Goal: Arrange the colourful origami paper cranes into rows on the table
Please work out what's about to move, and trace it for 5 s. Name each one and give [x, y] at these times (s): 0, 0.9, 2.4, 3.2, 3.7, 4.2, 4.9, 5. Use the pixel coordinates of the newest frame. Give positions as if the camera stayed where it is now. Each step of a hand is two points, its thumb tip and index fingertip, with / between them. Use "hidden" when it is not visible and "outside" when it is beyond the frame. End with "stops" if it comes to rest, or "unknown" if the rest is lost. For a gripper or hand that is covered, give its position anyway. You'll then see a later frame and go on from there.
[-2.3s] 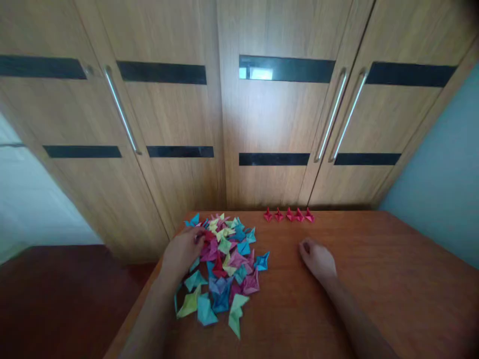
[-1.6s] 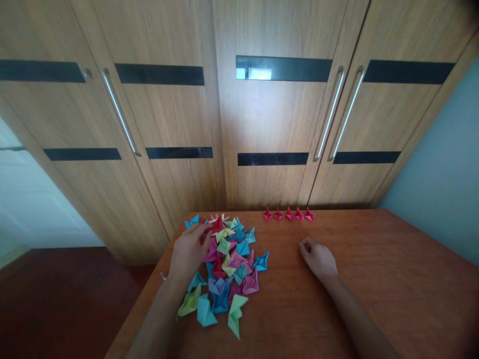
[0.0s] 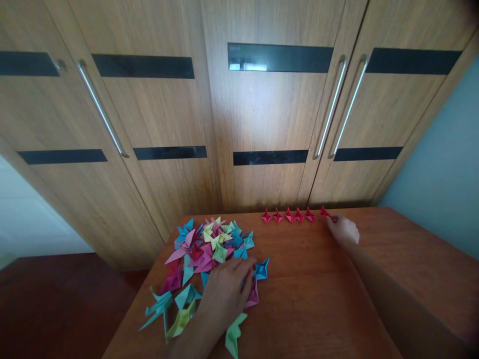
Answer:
red paper crane: hidden hidden [214, 278] [258, 265] [278, 252] [333, 208] [331, 213] [331, 214]
left hand: [249, 273]/[258, 264] [249, 272]/[257, 266] [207, 273]/[216, 272] [247, 263]/[251, 264] [251, 268]/[257, 252] [253, 272]/[261, 263] stops
right hand: [327, 218]/[331, 220] [323, 219]/[327, 221] [314, 248]/[312, 250] [284, 263]/[280, 259] [289, 257]/[287, 257] [339, 213]/[341, 215] [334, 220]/[339, 221] [335, 221]/[340, 223]

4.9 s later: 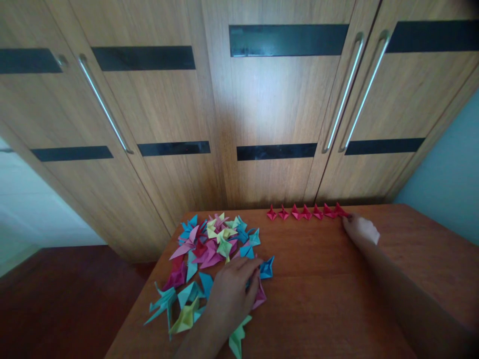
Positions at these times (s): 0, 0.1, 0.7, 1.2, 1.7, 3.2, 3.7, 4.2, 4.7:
red paper crane: hidden hidden hidden [204, 242] [254, 258] [353, 211] stops
left hand: [257, 273]/[266, 264] [257, 273]/[266, 265] [196, 246]/[192, 246] [198, 248]/[197, 246] [243, 260]/[248, 254] [256, 277]/[266, 275] [255, 278]/[266, 274] [255, 279]/[266, 276] [252, 273]/[262, 270]
right hand: [343, 218]/[348, 219] [345, 219]/[349, 220] [349, 241]/[348, 242] [346, 243]/[345, 244] [313, 246]/[310, 245] [356, 217]/[361, 218] [354, 216]/[358, 217] [354, 216]/[358, 216] [356, 221]/[358, 225]

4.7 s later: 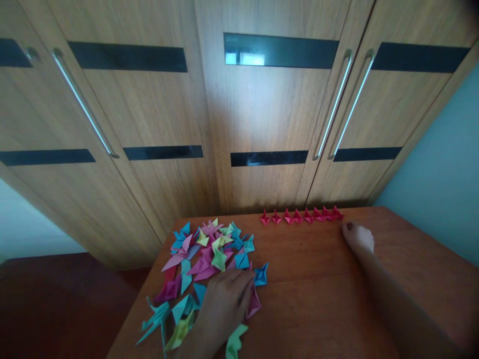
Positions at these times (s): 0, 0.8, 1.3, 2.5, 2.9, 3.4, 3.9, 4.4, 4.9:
pink paper crane: hidden [247, 277] [247, 277] [255, 287] [268, 292] [279, 294] [273, 241] [277, 229] [276, 228]
left hand: [249, 283]/[258, 279] [234, 280]/[243, 274] [250, 314]/[255, 303] [240, 293]/[247, 290] [253, 299]/[263, 294] [266, 307]/[277, 302] [270, 248]/[273, 249] [276, 231]/[277, 233] [277, 227]/[277, 230]
right hand: [344, 224]/[345, 227] [291, 264]/[289, 266] [292, 266]/[289, 268] [288, 261]/[285, 264] [276, 286]/[274, 288] [284, 276]/[279, 282] [294, 256]/[290, 258] stops

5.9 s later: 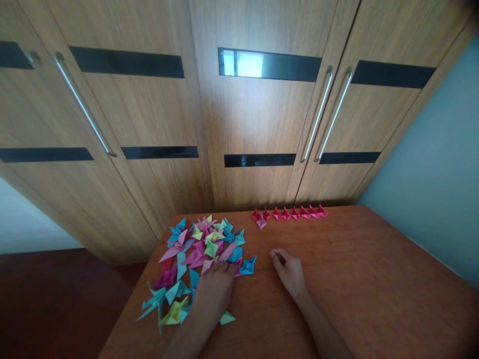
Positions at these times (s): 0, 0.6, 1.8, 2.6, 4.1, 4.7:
pink paper crane: [237, 268] [252, 268] [274, 242] hidden [273, 221] [273, 221]
left hand: [230, 277]/[235, 274] [240, 276]/[248, 275] [271, 252]/[275, 250] unknown
right hand: [274, 253]/[270, 256] [270, 259]/[264, 256] [284, 247]/[279, 250] [283, 249]/[277, 248] [281, 251]/[277, 252] [281, 251]/[276, 253]

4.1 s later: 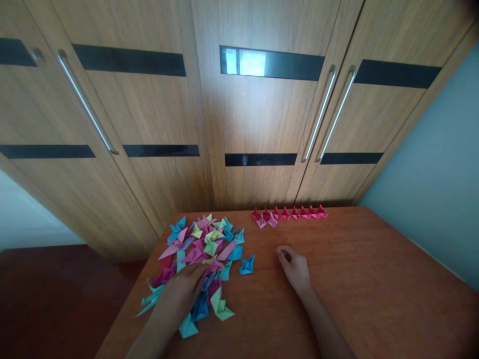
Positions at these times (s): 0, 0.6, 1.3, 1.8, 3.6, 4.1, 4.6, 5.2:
pink paper crane: [214, 266] [214, 266] [213, 261] [269, 253] hidden [284, 221] stops
left hand: [202, 276]/[212, 267] [206, 279]/[215, 270] [203, 266]/[208, 259] [257, 255]/[265, 252] unknown
right hand: [280, 251]/[276, 252] [280, 251]/[276, 253] [279, 251]/[275, 253] [285, 250]/[277, 247] [298, 241]/[291, 239] [296, 242]/[291, 242] [294, 244]/[290, 244] [293, 244]/[289, 244]

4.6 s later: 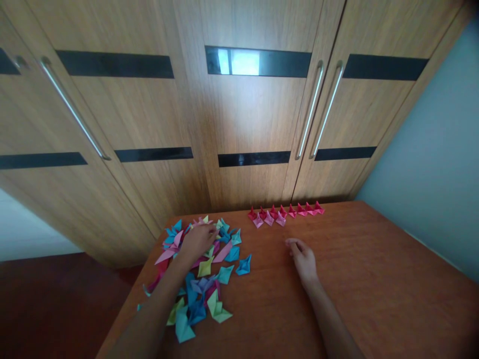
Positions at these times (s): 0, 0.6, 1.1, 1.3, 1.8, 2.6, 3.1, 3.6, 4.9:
pink paper crane: hidden hidden [210, 228] [207, 228] [246, 256] [254, 266] [262, 271] [264, 261] [292, 212]
left hand: [215, 232]/[215, 235] [215, 233]/[214, 229] [209, 227]/[208, 231] [201, 229]/[202, 227] [234, 256]/[240, 255] [244, 272]/[251, 268] [253, 281]/[261, 281] [257, 272]/[264, 272] [296, 223]/[295, 219]
right hand: [290, 242]/[286, 242] [289, 242]/[286, 243] [289, 242]/[285, 243] [288, 242]/[285, 243] [275, 249]/[270, 248] [264, 260]/[264, 266] [267, 259]/[266, 263] [276, 247]/[273, 250] [290, 246]/[286, 248]

